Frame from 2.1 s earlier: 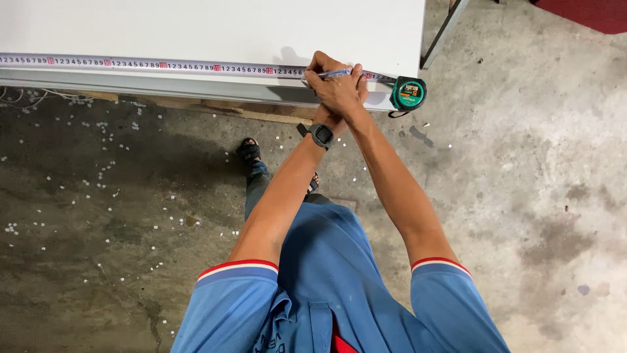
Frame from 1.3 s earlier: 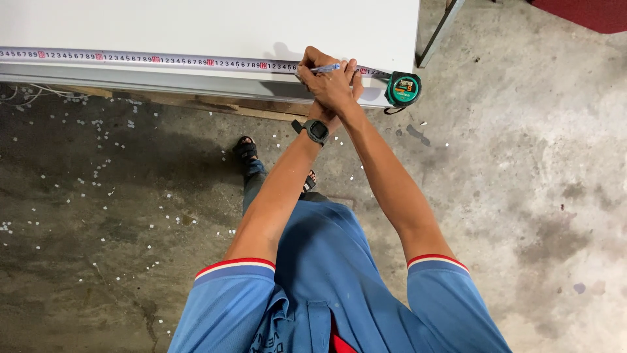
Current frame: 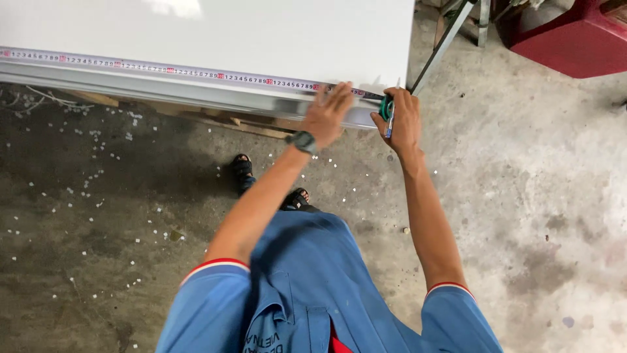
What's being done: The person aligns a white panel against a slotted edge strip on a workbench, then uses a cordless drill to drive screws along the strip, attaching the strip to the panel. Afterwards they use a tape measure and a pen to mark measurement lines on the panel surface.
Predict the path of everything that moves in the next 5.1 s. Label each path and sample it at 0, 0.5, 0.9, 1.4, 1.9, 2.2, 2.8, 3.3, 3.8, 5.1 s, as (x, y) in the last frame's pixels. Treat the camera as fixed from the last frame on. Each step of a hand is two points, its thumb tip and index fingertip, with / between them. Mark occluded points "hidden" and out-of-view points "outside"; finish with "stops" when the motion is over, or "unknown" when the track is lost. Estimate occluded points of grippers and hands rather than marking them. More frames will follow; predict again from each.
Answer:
green and black tape measure: (388, 107) (298, 115) (187, 192) (141, 239) outside outside outside outside outside outside
blue and white pen: (391, 118) (315, 116) (196, 176) (159, 221) (3, 219) outside outside outside outside outside
left hand: (333, 110)/(349, 91) (127, 161)/(127, 163) (130, 202)/(135, 205) (74, 250)/(78, 248) outside outside outside outside outside outside
right hand: (374, 117)/(389, 92) (287, 129)/(294, 101) (169, 195)/(182, 173) (129, 242)/(136, 214) outside outside outside outside outside outside

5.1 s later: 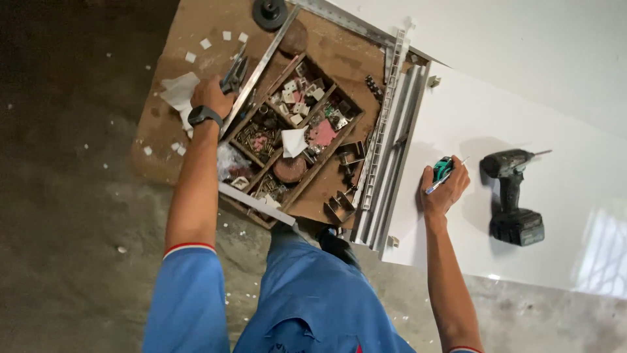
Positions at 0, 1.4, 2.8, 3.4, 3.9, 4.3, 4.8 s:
green and black tape measure: (443, 170) (467, 209) (530, 201) hidden hidden hidden hidden
blue and white pen: (442, 178) (462, 217) (459, 281) (489, 267) (516, 247) (514, 253) (513, 259)
L-shaped metal try square: (253, 80) (277, 77) (573, 198) (537, 205) (546, 197) (543, 201) (541, 208)
left hand: (233, 92)/(219, 77) (263, 106)/(254, 99) (569, 225)/(567, 215) (470, 245)/(496, 242) (478, 217)/(510, 223) (489, 235)/(527, 228) (496, 245)/(532, 225)
right hand: (428, 167)/(453, 158) (452, 204)/(479, 200) (469, 261)/(469, 250) (490, 253)/(486, 252) (519, 238)/(517, 236) (514, 242)/(516, 240) (513, 246)/(514, 245)

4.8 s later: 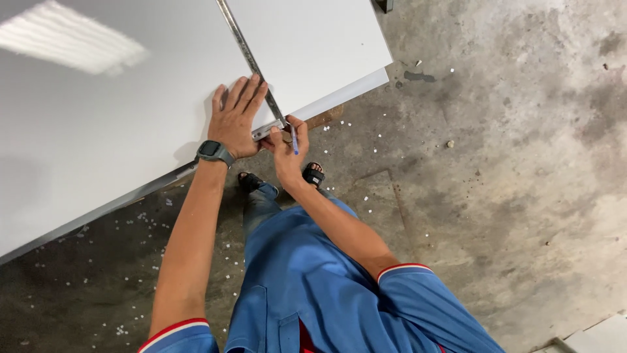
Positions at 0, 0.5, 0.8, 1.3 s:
blue and white pen: (294, 138) (302, 134) (301, 135) (350, 135)
right hand: (274, 127)/(286, 118) (283, 122)/(287, 117) (282, 122)/(286, 118) (337, 107)/(329, 93)

